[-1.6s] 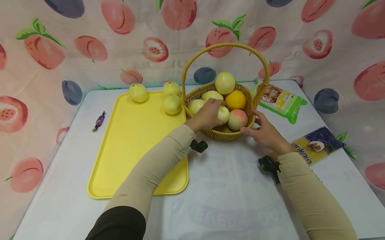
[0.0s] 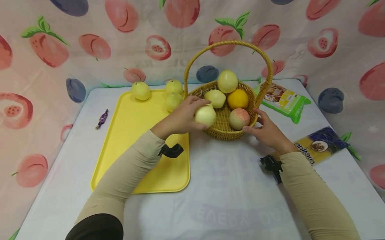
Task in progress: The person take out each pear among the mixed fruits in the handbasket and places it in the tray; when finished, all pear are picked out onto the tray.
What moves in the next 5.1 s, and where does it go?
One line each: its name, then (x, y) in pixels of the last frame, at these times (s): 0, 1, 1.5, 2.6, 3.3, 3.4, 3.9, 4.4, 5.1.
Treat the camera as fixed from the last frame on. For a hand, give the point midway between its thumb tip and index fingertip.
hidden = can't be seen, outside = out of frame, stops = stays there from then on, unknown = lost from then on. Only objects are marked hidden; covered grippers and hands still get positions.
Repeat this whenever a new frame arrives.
pale yellow pear: (205, 116) (191, 121) (178, 113) (136, 106) (141, 105) stops
left hand: (210, 115) (195, 120) (183, 113) (139, 102) (143, 100) (143, 100) (142, 99) (141, 98) (140, 96)

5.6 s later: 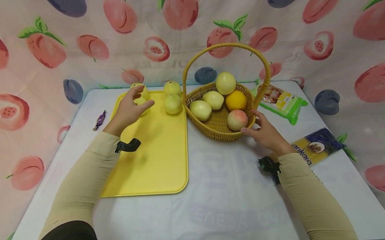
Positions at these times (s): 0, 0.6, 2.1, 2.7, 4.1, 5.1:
pale yellow pear: (226, 83) (226, 83) (227, 83) (230, 85) (215, 112) (185, 120)
left hand: (150, 93) (193, 99) (228, 77) (232, 81) (220, 109) (188, 118)

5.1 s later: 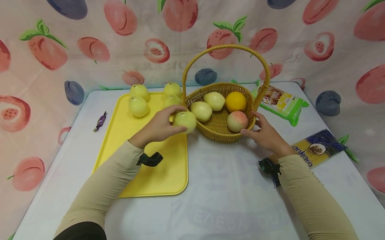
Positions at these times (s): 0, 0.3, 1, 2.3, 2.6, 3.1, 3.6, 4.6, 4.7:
pale yellow pear: (185, 122) (177, 121) (173, 120) stops
pale yellow pear: (201, 111) (201, 111) (201, 111) (201, 111) (201, 111) (201, 111) (201, 111) (214, 118) (214, 118)
left hand: (188, 119) (180, 118) (176, 116) (193, 112) (208, 110) (216, 103) (215, 101) (218, 113) (218, 114)

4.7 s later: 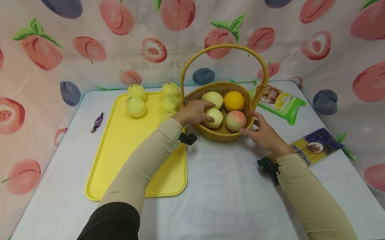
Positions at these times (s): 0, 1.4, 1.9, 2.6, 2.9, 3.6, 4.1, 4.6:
pale yellow pear: (212, 118) (210, 106) (194, 111) (167, 111) (149, 111) (131, 120) stops
left hand: (216, 113) (214, 102) (199, 106) (171, 105) (152, 107) (134, 114) stops

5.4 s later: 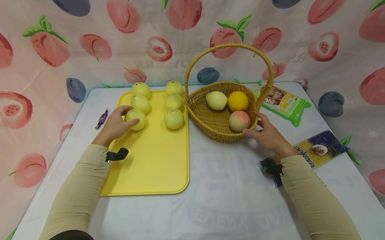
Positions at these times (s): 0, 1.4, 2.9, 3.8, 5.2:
pale yellow pear: (216, 100) (216, 100) (217, 100) (219, 106) (222, 110)
left hand: (137, 113) (179, 110) (222, 98) (223, 104) (226, 109)

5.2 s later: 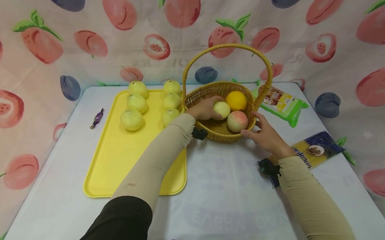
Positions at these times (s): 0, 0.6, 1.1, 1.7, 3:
pale yellow pear: (221, 110) (221, 105) (214, 107) (178, 118) (151, 111)
left hand: (225, 109) (225, 102) (218, 103) (182, 115) (154, 108)

